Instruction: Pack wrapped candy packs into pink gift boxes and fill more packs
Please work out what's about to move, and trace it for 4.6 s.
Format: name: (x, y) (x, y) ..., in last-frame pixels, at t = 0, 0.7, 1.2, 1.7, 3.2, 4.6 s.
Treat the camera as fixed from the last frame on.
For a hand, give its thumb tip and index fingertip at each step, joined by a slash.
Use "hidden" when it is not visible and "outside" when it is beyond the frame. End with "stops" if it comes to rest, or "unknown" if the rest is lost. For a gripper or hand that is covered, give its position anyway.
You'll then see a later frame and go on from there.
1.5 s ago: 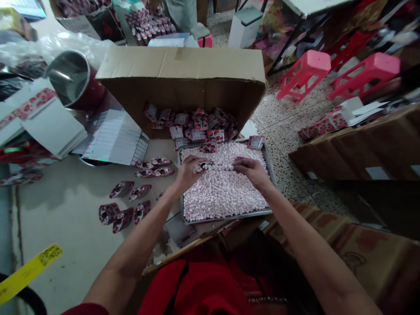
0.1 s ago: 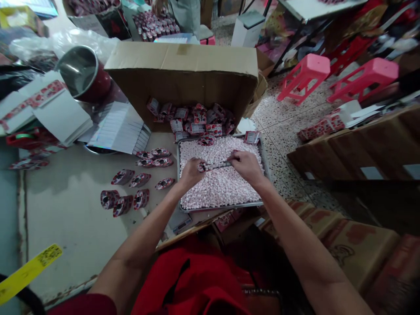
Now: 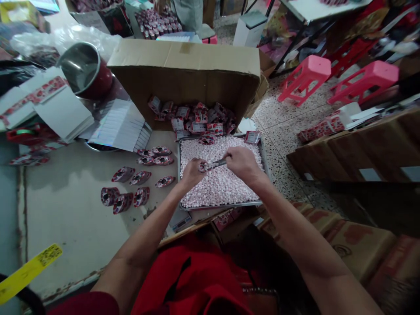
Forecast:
narrow metal scoop: (219, 163) (241, 177) (222, 171) (226, 161) (219, 164) (222, 169)
pink candy pack: (203, 166) (162, 199) stops
pink candy pack: (207, 139) (207, 139) (208, 137) (203, 158) (203, 165) (105, 178)
left hand: (204, 172)/(207, 165) (163, 204)/(161, 196) (212, 143)/(205, 132) (207, 164)/(205, 158) (207, 170)/(205, 163) (173, 155)/(174, 152)
right hand: (228, 159)/(224, 160) (247, 179)/(248, 180) (232, 173)/(231, 174) (235, 161)/(235, 161) (230, 161)/(227, 162) (221, 171)/(220, 173)

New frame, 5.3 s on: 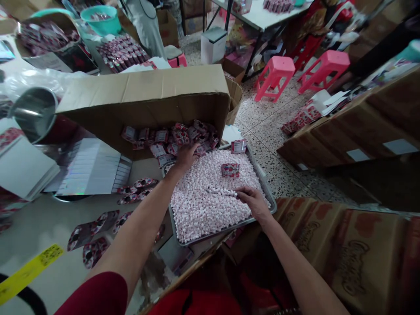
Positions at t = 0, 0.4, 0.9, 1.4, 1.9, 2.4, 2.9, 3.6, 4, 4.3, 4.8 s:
narrow metal scoop: (224, 192) (221, 178) (199, 182) (228, 153) (212, 167) (197, 179) (236, 185) (218, 192) (209, 184) (199, 177) (205, 185)
pink candy pack: (198, 150) (192, 176) (184, 193) (186, 188) (177, 186) (184, 190) (167, 202) (147, 210) stops
pink candy pack: hidden hidden hidden hidden hidden hidden hidden (133, 152) (145, 153) (162, 174) (187, 197)
left hand: (197, 157)/(200, 146) (191, 170)/(190, 175) (185, 182)/(186, 190) (187, 191)/(185, 185) (178, 190)/(177, 180) (186, 194)/(188, 183) (167, 209)/(165, 199) (149, 159)/(146, 153) (151, 162)/(147, 153) (175, 180)/(168, 173) (188, 184)/(190, 191)
right hand: (235, 192)/(234, 192) (230, 177)/(230, 176) (206, 179)/(204, 178) (237, 148)/(234, 149) (208, 169)/(211, 169) (206, 169)/(203, 172) (245, 179)/(248, 181) (222, 191)/(223, 192) (217, 183)/(219, 184) (209, 174)/(212, 173) (215, 181)/(212, 181)

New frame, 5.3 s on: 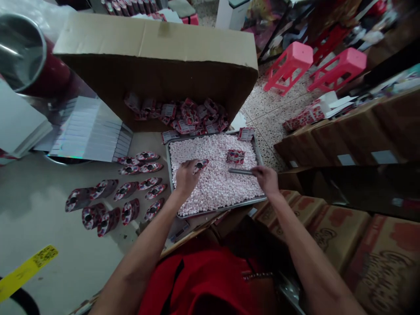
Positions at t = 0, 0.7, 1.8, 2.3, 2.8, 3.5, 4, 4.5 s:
narrow metal scoop: (241, 171) (221, 168) (227, 178) (221, 177) (210, 168) (217, 166) (224, 174) (215, 169)
pink candy pack: (200, 165) (201, 166) hidden (74, 224) stops
pink candy pack: (170, 136) (170, 136) (170, 136) hidden hidden (197, 169) (186, 168) (197, 169)
right hand: (250, 169)/(249, 172) (232, 166)/(230, 166) (225, 174)/(226, 176) (229, 178)/(228, 178) (221, 168)/(221, 169) (233, 165)/(228, 166) (223, 171)/(224, 172) (227, 167)/(224, 166)

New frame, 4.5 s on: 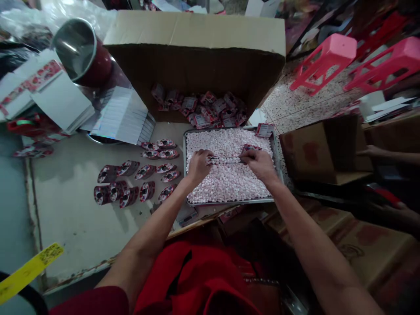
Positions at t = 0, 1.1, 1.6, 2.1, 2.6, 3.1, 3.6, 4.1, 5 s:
narrow metal scoop: (228, 160) (255, 180) (236, 172) (232, 166) (227, 152) (250, 167) (233, 168) (214, 167) (225, 170)
pink candy pack: (209, 160) (154, 188) (109, 208) (112, 219) stops
pink candy pack: hidden hidden hidden (196, 120) (208, 157) (207, 163) (204, 163) (204, 167) (162, 134)
left hand: (209, 165)/(212, 157) (161, 190)/(150, 185) (125, 194)/(114, 195) (200, 121)/(196, 115) (206, 161)/(208, 153) (208, 167)/(206, 161) (206, 167)/(203, 160) (210, 173)/(206, 167) (193, 124)/(189, 118)
right hand: (240, 158)/(238, 158) (265, 180)/(264, 179) (235, 169)/(236, 172) (243, 166)/(241, 169) (239, 148)/(237, 149) (257, 165)/(255, 167) (246, 168)/(244, 168) (228, 161)/(224, 163) (223, 166)/(223, 168)

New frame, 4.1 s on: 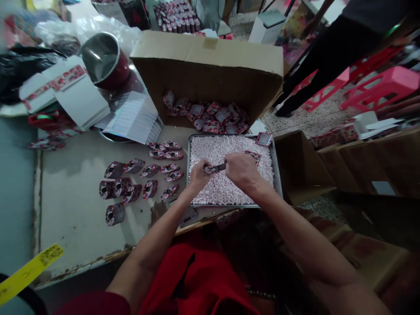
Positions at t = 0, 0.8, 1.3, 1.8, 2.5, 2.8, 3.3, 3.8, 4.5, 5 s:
narrow metal scoop: (218, 168) (227, 173) (239, 152) (228, 151) (234, 167) (233, 160) (228, 156) (251, 179) (235, 167) (234, 159)
pink candy pack: (208, 169) (169, 136) stops
pink candy pack: hidden (199, 123) (214, 133) (214, 155) (207, 157) (211, 157) (211, 159) (178, 126) (176, 131) (174, 135)
pink candy pack: hidden hidden hidden hidden hidden hidden hidden hidden (202, 121) (213, 159)
left hand: (213, 174)/(210, 169) (200, 129)/(196, 124) (215, 136)/(213, 129) (217, 159)/(215, 154) (207, 161)/(205, 155) (212, 163)/(212, 156) (215, 166)/(214, 159) (177, 129)/(173, 123) (207, 128)/(206, 120) (222, 151)/(215, 157)
right hand: (231, 163)/(227, 165) (226, 169)/(225, 172) (248, 153)/(246, 154) (238, 147)/(233, 148) (244, 167)/(243, 169) (247, 162)/(245, 161) (247, 153)/(241, 154) (257, 179)/(257, 180) (246, 167)/(244, 170) (246, 157)/(242, 158)

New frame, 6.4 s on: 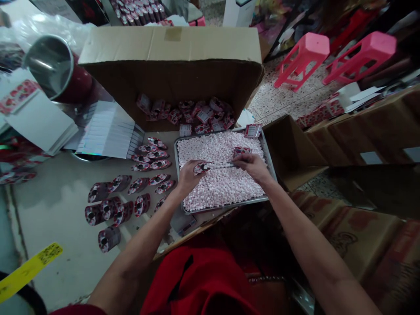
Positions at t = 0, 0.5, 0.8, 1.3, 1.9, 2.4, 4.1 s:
narrow metal scoop: (222, 164) (217, 164) (251, 177) (223, 169) (223, 151) (217, 159) (238, 168)
pink candy pack: (201, 168) (200, 168) (157, 124) (150, 136) stops
pink candy pack: (185, 130) (185, 130) (185, 130) (185, 130) (190, 143) (202, 165) (209, 174)
left hand: (206, 173)/(206, 163) (206, 169)/(202, 163) (165, 132)/(161, 124) (178, 133)/(176, 127) (191, 147)/(187, 140) (205, 170)/(201, 164) (208, 181)/(205, 172)
right hand: (233, 162)/(233, 164) (229, 159)/(226, 161) (262, 174)/(262, 175) (223, 170)/(223, 172) (234, 149)/(234, 150) (228, 153)/(223, 155) (246, 168)/(247, 171)

